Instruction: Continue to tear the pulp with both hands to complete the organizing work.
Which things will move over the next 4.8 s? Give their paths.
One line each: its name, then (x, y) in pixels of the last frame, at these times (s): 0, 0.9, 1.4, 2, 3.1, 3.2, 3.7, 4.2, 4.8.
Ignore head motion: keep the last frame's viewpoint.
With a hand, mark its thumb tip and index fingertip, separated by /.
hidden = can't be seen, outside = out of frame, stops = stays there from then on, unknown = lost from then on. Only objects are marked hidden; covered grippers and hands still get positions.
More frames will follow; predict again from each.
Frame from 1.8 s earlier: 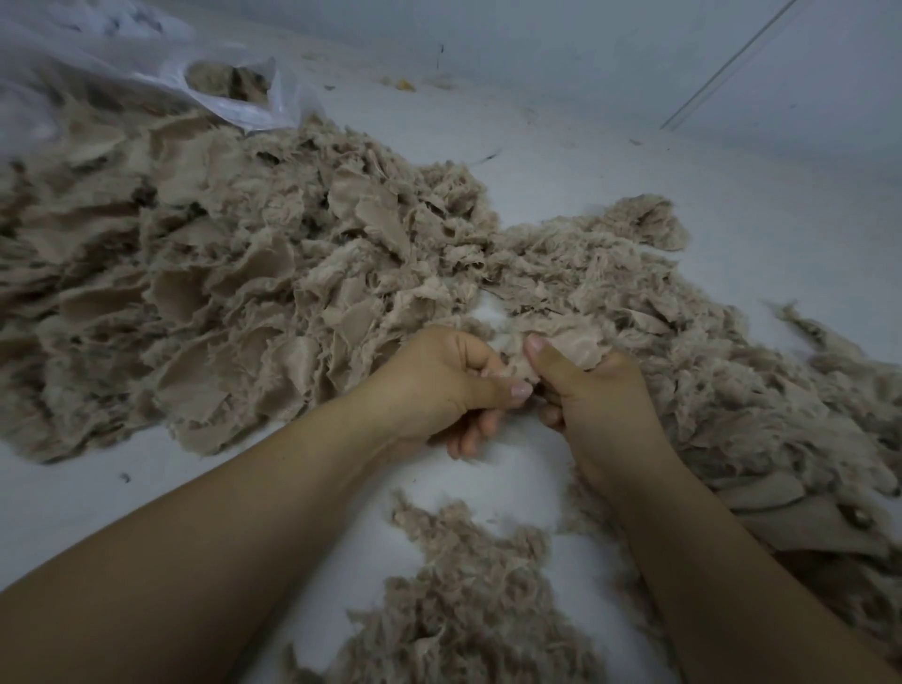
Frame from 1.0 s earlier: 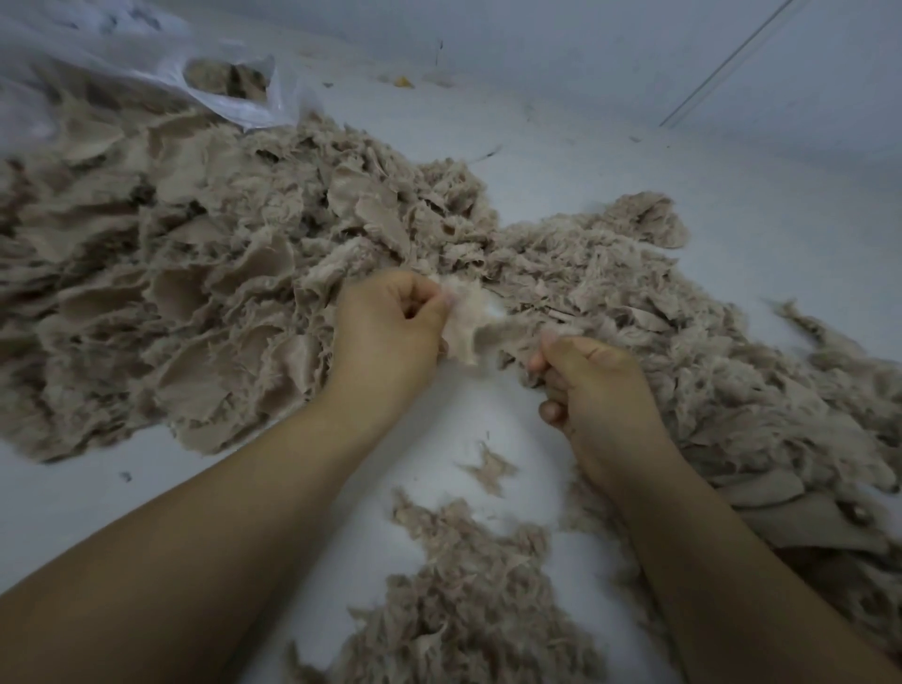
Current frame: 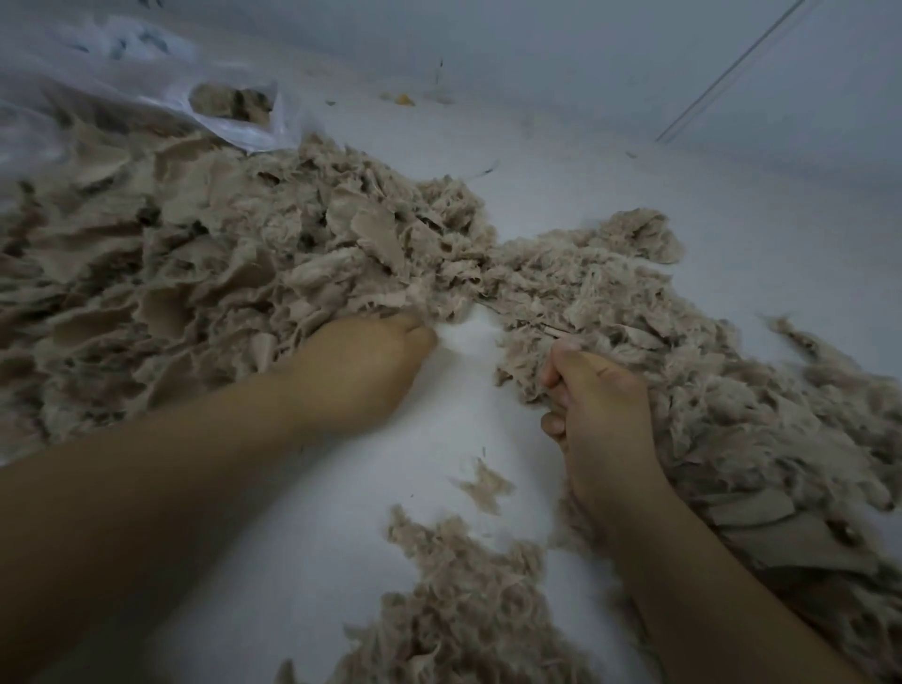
beige pulp piece: (524, 361) (527, 377) (534, 401) (544, 376) (513, 379) (509, 383) (513, 380) (512, 384) (418, 299)
left hand: (413, 355)/(415, 353) (512, 366)/(521, 380) (520, 420)/(527, 439) (503, 416)/(506, 446) (493, 362)/(496, 386) (488, 361)/(496, 388) (503, 395)/(507, 406) (524, 441)/(511, 455) (431, 342)/(449, 346)
right hand: (554, 343)/(551, 387) (544, 335)/(509, 362) (546, 354)/(529, 339) (534, 364)/(544, 351) (508, 351)/(516, 389) (516, 356)/(509, 389) (530, 350)/(520, 373) (532, 353)/(520, 377) (569, 350)/(543, 376)

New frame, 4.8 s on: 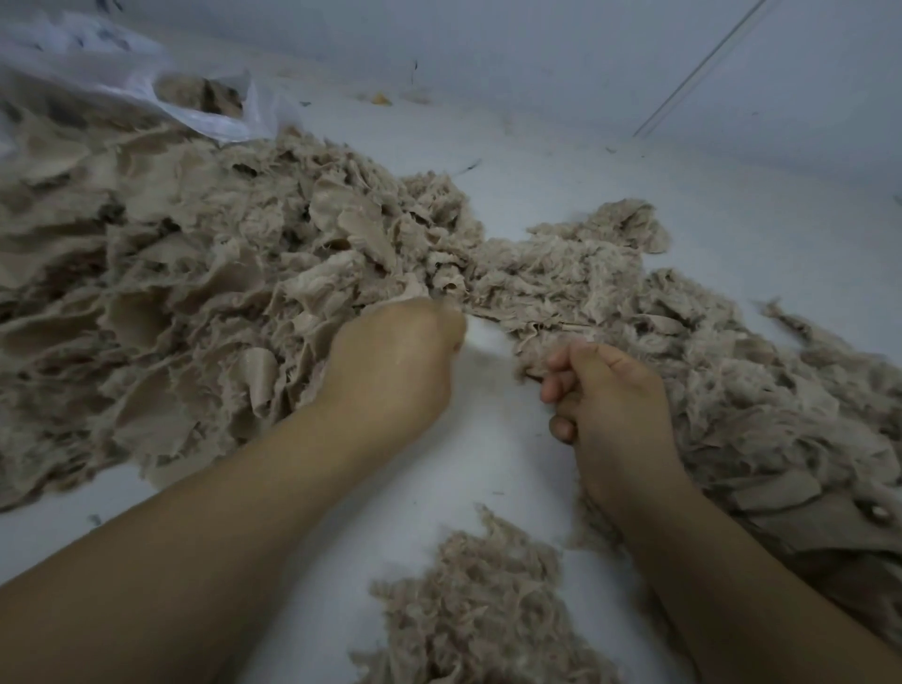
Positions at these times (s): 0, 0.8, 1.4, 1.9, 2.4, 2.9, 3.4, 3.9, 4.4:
beige pulp piece: hidden (535, 354) (534, 355) (533, 357) (524, 364) (522, 353) (520, 350) (519, 351) (503, 361)
left hand: (428, 338)/(446, 340) (468, 387)/(472, 377) (534, 375)/(542, 345) (511, 363)/(508, 369) (507, 356)/(522, 358) (505, 334)/(513, 348) (500, 334)/(513, 344) (504, 338)/(517, 351) (477, 341)/(482, 363)
right hand: (571, 339)/(548, 367) (574, 340)/(546, 345) (570, 344)/(552, 337) (560, 345)/(540, 323) (542, 377)/(519, 340) (519, 372)/(494, 353) (514, 369)/(512, 373) (516, 434)/(531, 418) (554, 484)/(562, 418)

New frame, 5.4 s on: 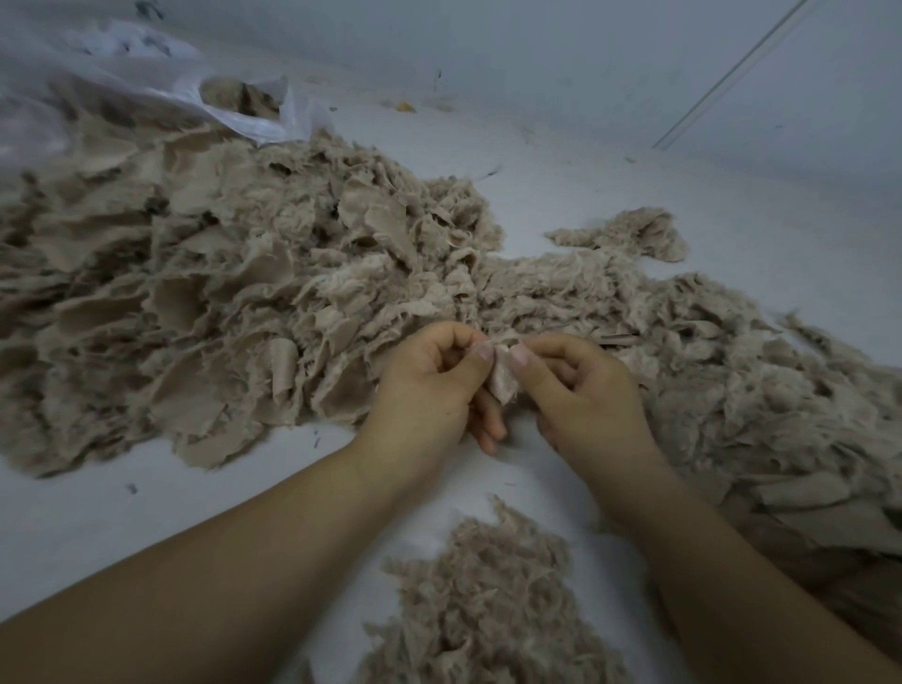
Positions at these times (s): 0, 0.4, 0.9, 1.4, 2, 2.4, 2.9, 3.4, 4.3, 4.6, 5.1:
beige pulp piece: (503, 371) (508, 360) (547, 381) (527, 387) (518, 394) hidden hidden hidden hidden hidden hidden
beige pulp tuft: hidden hidden hidden hidden hidden hidden hidden (526, 338) (497, 389) (503, 375) (497, 372)
left hand: (487, 342)/(495, 364) (522, 347)/(496, 370) (463, 333)/(465, 375) (517, 404)/(483, 436) (510, 371)/(503, 360) (371, 343)/(381, 340) (487, 323)/(485, 298) (497, 316)/(502, 324) (485, 339)/(490, 346) (495, 362)/(488, 357) (474, 343)/(476, 346)
right hand: (513, 347)/(514, 348) (501, 389)/(500, 381) (544, 344)/(542, 388) (535, 355)/(540, 406) (521, 350)/(527, 407) (520, 359)/(501, 384) (521, 356)/(509, 384) (528, 335)/(507, 357) (514, 359)/(517, 353) (526, 358)/(524, 338) (518, 364)/(518, 352)

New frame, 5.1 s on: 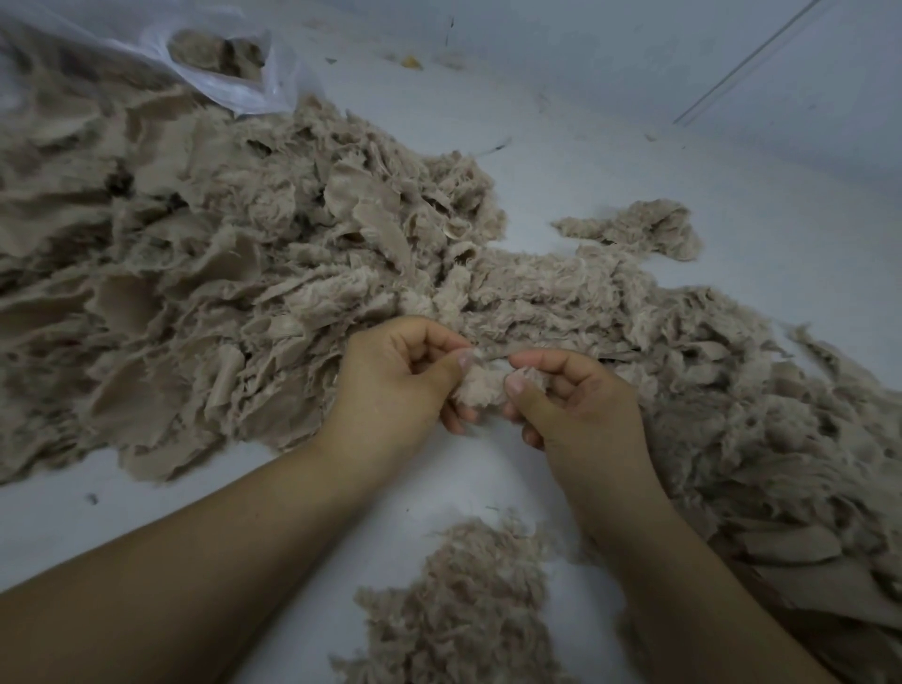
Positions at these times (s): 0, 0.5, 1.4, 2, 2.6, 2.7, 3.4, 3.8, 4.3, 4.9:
beige pulp tuft: (488, 385) (517, 382) hidden hidden hidden hidden hidden hidden hidden hidden
fluffy beige pulp clump: hidden hidden hidden hidden (514, 378) (514, 378) (514, 378) (511, 354) (509, 386) (511, 394)
left hand: (464, 353)/(467, 358) (495, 387)/(514, 372) (520, 324)/(526, 323) (525, 404)/(531, 408) (426, 369)/(433, 366) (435, 372)/(448, 371) (408, 367)/(430, 364) (513, 396)/(533, 379) (485, 358)/(493, 384) (512, 377)/(499, 392)
right hand: (511, 376)/(511, 364) (517, 373)/(511, 367) (533, 364)/(527, 387) (553, 350)/(562, 296) (546, 364)/(542, 334) (543, 369)/(535, 343) (545, 366)/(543, 339) (561, 365)/(545, 343) (544, 353)/(530, 342) (533, 360)/(540, 413)

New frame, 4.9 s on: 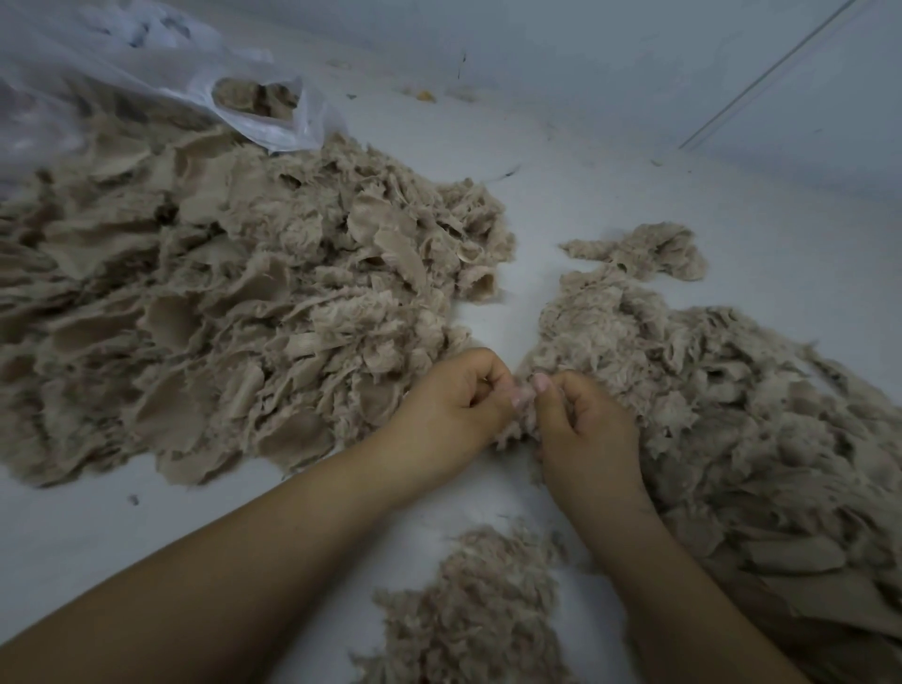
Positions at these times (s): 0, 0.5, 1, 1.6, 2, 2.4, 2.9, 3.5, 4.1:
fluffy beige pulp clump: (520, 408) (489, 407) (507, 392) (498, 382) (500, 391) (492, 389) (488, 378) (470, 360) (506, 391)
left hand: (521, 391)/(508, 405) (518, 419)/(503, 411) (515, 407)/(508, 375) (499, 385)/(490, 377) (493, 390)/(499, 378) (498, 386)/(498, 392) (479, 377)/(489, 383) (458, 365)/(444, 382) (497, 400)/(487, 419)
right hand: (541, 376)/(548, 426) (538, 385)/(551, 412) (512, 419)/(490, 410) (530, 397)/(525, 406) (531, 411)/(517, 395) (513, 408)/(505, 402) (530, 389)/(520, 409) (545, 399)/(548, 390) (499, 398)/(512, 368)

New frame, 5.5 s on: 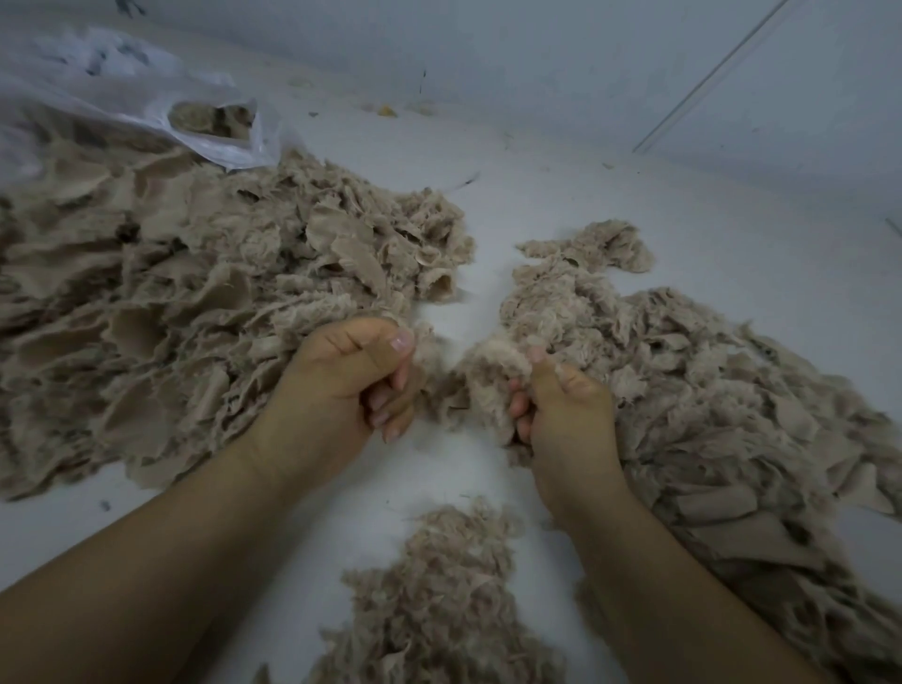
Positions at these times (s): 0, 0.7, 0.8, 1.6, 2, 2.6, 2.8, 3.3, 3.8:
fluffy beige pulp clump: (490, 378) (434, 341) (385, 315) hidden hidden hidden hidden hidden hidden
beige pulp tuft: hidden hidden (466, 402) (480, 404) (468, 392) (459, 382) (430, 351) hidden hidden
beige pulp piece: hidden hidden hidden hidden hidden hidden hidden (482, 410) (482, 382)
left hand: (424, 357)/(404, 397) (417, 319)/(423, 333) (348, 305)/(361, 301) (453, 388)/(480, 401) (450, 388)/(459, 386) (452, 358)/(434, 385) (440, 335)/(428, 371) (468, 376)/(473, 390) (480, 384)/(468, 355)
right hand: (528, 347)/(507, 387) (526, 353)/(480, 382) (537, 353)/(490, 373) (508, 356)/(471, 380) (504, 362)/(484, 390) (502, 364)/(490, 388) (504, 371)/(495, 384) (484, 352)/(486, 413) (517, 354)/(490, 394)

